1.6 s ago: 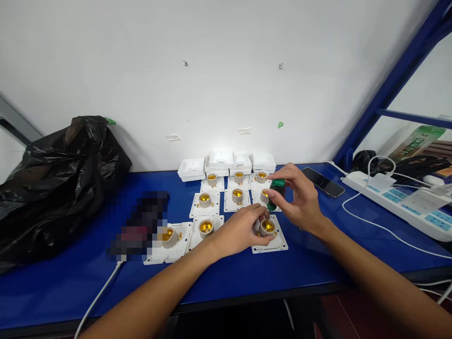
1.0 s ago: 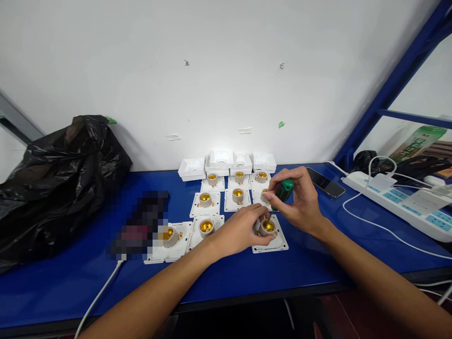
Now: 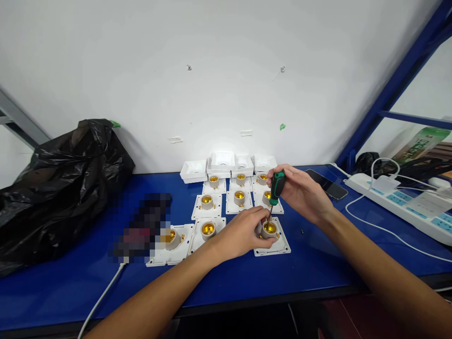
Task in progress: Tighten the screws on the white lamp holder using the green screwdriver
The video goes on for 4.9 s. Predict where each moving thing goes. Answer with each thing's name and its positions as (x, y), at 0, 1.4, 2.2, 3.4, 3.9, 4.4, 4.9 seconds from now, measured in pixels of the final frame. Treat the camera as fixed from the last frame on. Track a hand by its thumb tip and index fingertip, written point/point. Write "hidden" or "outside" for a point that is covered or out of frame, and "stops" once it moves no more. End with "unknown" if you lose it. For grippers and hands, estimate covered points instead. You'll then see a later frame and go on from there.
right hand: (282, 171)/(275, 172) (281, 185)/(270, 183) (276, 193)/(270, 180) (280, 190)/(278, 182) (280, 186)/(275, 180) (281, 189)/(275, 182) (281, 186)/(272, 184)

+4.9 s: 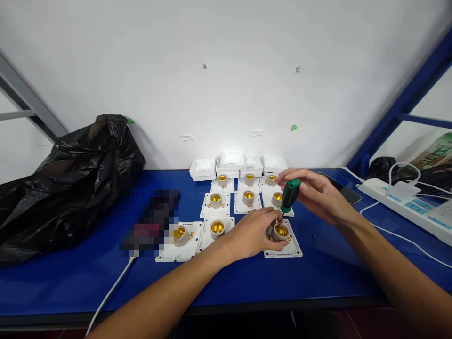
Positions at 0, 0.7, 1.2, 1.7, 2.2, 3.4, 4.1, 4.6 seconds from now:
right hand: (297, 186)/(287, 183) (297, 187)/(288, 183) (297, 191)/(287, 183) (295, 193)/(294, 180) (302, 193)/(295, 183) (301, 192)/(291, 185) (301, 195)/(290, 186) (299, 197)/(285, 186)

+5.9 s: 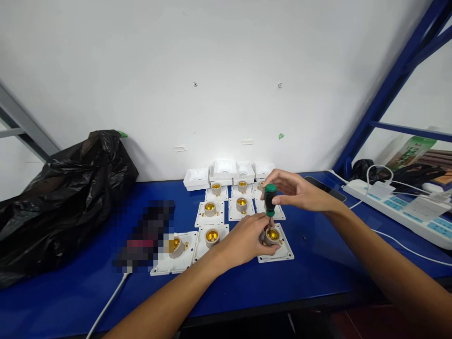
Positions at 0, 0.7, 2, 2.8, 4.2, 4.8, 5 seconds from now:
green and black screwdriver: (270, 203) (275, 202) (282, 201) (288, 190) (286, 186) stops
small metal screw: (304, 236) (304, 236) (304, 236) (289, 228) (272, 221) stops
left hand: (281, 250)/(272, 235) (283, 250)/(271, 236) (286, 248)/(264, 234) (276, 221)/(262, 229) (275, 227)/(271, 228) stops
right hand: (271, 205)/(264, 192) (276, 205)/(269, 187) (267, 193)/(264, 191) (282, 172)/(276, 171) (290, 167)/(285, 163) stops

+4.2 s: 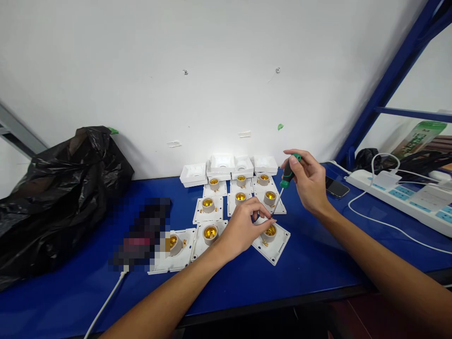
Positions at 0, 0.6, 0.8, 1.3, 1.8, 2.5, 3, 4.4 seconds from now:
green and black screwdriver: (286, 179) (286, 179) (286, 179) (286, 179) (288, 183) (288, 188) (291, 183) (275, 200)
left hand: (276, 221)/(271, 222) (275, 221)/(273, 221) (275, 221)/(271, 222) (275, 220)/(271, 222) (277, 220)/(272, 223) (276, 220)/(269, 223) (285, 230)/(270, 215) (285, 241)/(264, 230)
right hand: (290, 158)/(285, 154) (290, 159)/(284, 154) (289, 160)/(284, 154) (290, 160)/(285, 154) (290, 166)/(286, 156) (289, 175)/(284, 161) (296, 171)/(297, 155) (271, 193)/(266, 178)

